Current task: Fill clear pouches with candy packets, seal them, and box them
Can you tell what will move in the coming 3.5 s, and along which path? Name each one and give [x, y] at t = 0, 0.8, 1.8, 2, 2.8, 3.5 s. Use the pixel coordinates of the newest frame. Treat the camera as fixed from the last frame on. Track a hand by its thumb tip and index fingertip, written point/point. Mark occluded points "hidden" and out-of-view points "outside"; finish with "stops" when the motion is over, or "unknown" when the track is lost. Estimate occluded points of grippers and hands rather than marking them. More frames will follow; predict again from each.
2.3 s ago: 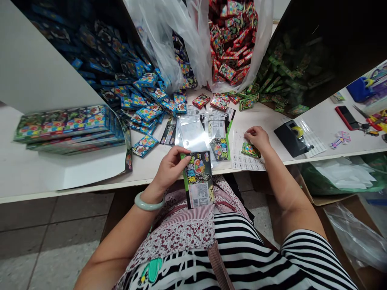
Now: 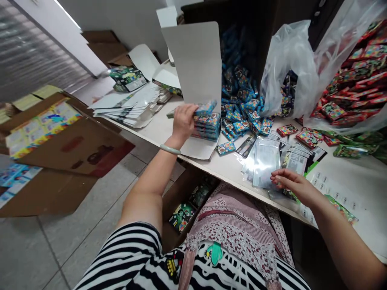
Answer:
empty clear pouch with printed card: [266, 161] [267, 161] [256, 161] [248, 155] [276, 184] [269, 151]
left hand: [195, 117]/[199, 108] [263, 178]/[263, 162] [259, 167]/[254, 150] [245, 155]/[247, 151] [255, 179]/[274, 175] [258, 150]/[262, 146]
right hand: [274, 176]/[272, 176] [268, 170]/[274, 159] [262, 163]/[262, 153] [250, 164]/[251, 147] [289, 192]/[283, 186] [300, 155]/[312, 131]

